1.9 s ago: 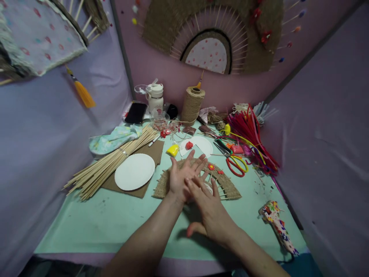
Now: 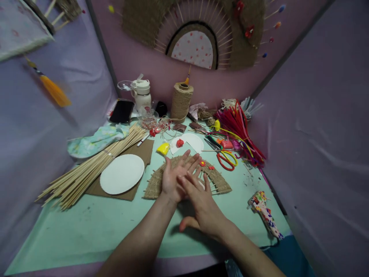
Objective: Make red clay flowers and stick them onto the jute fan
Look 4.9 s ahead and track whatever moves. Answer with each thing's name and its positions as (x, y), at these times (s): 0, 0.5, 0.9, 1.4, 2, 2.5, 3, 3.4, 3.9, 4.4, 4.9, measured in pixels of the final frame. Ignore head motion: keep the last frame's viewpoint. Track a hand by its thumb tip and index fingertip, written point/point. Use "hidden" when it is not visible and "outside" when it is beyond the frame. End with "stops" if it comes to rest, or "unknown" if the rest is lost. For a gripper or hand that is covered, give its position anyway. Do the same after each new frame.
small red clay petal: (184, 179) (184, 181) (192, 181) (211, 166) stops
left hand: (168, 154)/(190, 150) (169, 154)/(192, 150) (172, 155)/(192, 152) (171, 154)/(188, 153) (172, 154)/(188, 153) (176, 154)/(189, 153) (178, 155)/(189, 153) (185, 159)/(192, 155) (202, 169)/(205, 165) (203, 175)/(209, 167) (202, 175)/(208, 168)
right hand: (178, 227)/(183, 175) (189, 182)/(185, 176) (197, 179)/(194, 178) (213, 168)/(211, 167) (212, 169)/(209, 167) (209, 175)/(209, 166) (206, 180)/(209, 166) (209, 179)/(210, 165) (210, 178)/(209, 166) (210, 179)/(208, 165) (214, 179)/(217, 161)

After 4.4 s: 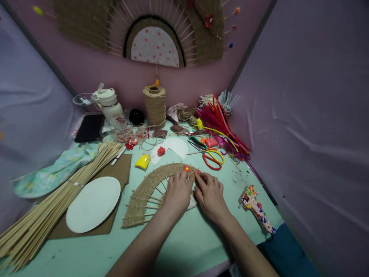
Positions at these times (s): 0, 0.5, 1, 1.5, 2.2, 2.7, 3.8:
left hand: (189, 184)/(195, 174) (188, 184)/(194, 174) (187, 184)/(194, 174) (186, 186)/(196, 174) (189, 183)/(195, 171) (190, 182)/(191, 168) (187, 186)/(184, 187)
right hand: (197, 186)/(194, 172) (201, 186)/(201, 166) (201, 187)/(200, 168) (201, 188)/(201, 170) (204, 187)/(205, 171) (206, 185)/(207, 172) (157, 154)/(162, 147)

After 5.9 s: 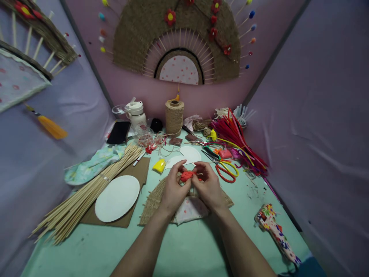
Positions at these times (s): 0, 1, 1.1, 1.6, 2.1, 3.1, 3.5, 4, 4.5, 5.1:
red clay lump: (186, 176) (179, 160) (179, 160) (176, 162) stops
small red clay petal: hidden (213, 160) (210, 161) (193, 173) (190, 175) (186, 171) (197, 181) (184, 182) (192, 181) (194, 178)
left hand: (189, 178)/(186, 161) (183, 160)/(182, 157) (186, 154)/(185, 149) (191, 172)/(188, 169) (189, 174)/(182, 165) (184, 174)/(184, 168) (181, 174)/(184, 170) (171, 167)/(187, 164) (191, 178)/(189, 172) (192, 179)/(187, 171)
right hand: (193, 174)/(194, 164) (215, 160)/(212, 160) (212, 162)/(208, 161) (193, 174)/(193, 169) (192, 174)/(192, 166) (250, 190)/(242, 187) (202, 183)/(197, 183) (186, 185)/(184, 177) (194, 182)/(194, 170) (195, 182)/(192, 172)

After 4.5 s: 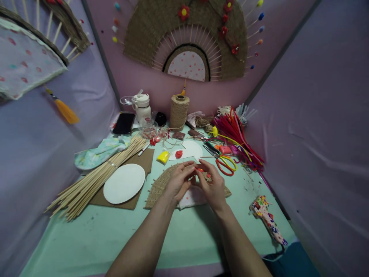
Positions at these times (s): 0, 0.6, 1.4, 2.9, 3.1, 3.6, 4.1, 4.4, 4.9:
small red clay petal: (196, 170) (198, 167) (190, 164) (188, 166) (189, 166) (191, 167) (181, 163) (182, 163) hidden
thin wooden skewer: (205, 158) (205, 158) (193, 147) (191, 167) (191, 166) (198, 154) (182, 149) (180, 151) (202, 156)
left hand: (195, 167)/(193, 162) (196, 168)/(191, 162) (191, 162)/(190, 164) (190, 162)/(191, 165) (192, 163)/(192, 165) (191, 165)/(191, 165) (179, 162)/(179, 161) stops
right hand: (198, 170)/(199, 160) (199, 170)/(197, 162) (192, 148)/(189, 148) (191, 165)/(190, 168) (193, 166)/(192, 168) (198, 158)/(196, 156) (181, 148)/(182, 150) (179, 150)/(178, 151) (183, 162)/(176, 153)

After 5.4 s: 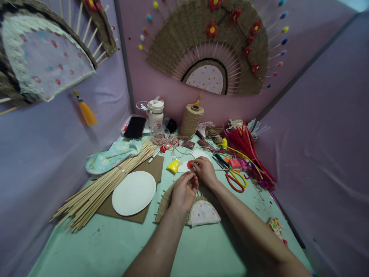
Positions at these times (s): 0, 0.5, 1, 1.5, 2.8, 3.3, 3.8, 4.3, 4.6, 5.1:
small red clay petal: hidden hidden (191, 181) hidden (194, 192) hidden hidden hidden hidden (201, 192)
left hand: (193, 174)/(190, 173) (190, 172)/(190, 169) (192, 171)/(194, 172) (180, 166)/(201, 163) (183, 168)/(203, 164) (180, 169)/(200, 163) (179, 169)/(199, 163) (181, 169)/(201, 164) (182, 169)/(202, 165) (184, 169)/(202, 165)
right hand: (192, 162)/(190, 164) (197, 163)/(192, 163) (208, 163)/(205, 162) (186, 211)/(194, 173) (207, 234)/(209, 185) (196, 248)/(202, 191) (196, 249)/(200, 193) (195, 250)/(201, 193) (197, 250)/(202, 193) (197, 241)/(205, 188)

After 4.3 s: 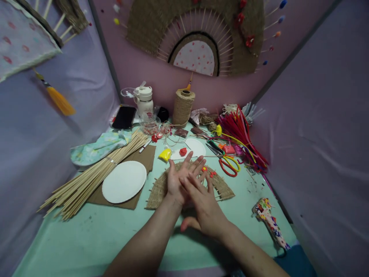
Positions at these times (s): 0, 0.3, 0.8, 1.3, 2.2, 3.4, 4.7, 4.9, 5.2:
small red clay petal: hidden hidden (190, 178) (190, 182) (220, 174) stops
left hand: (170, 157)/(191, 150) (171, 157)/(192, 151) (174, 157)/(192, 152) (177, 156)/(198, 152) (217, 190)/(218, 178) (219, 193)/(217, 180) stops
right hand: (183, 231)/(188, 179) (184, 231)/(190, 178) (185, 223)/(193, 173) (198, 185)/(194, 175) (223, 174)/(226, 165) (219, 175)/(220, 168) (219, 181)/(217, 174) (223, 181)/(222, 173) (222, 181)/(221, 174)

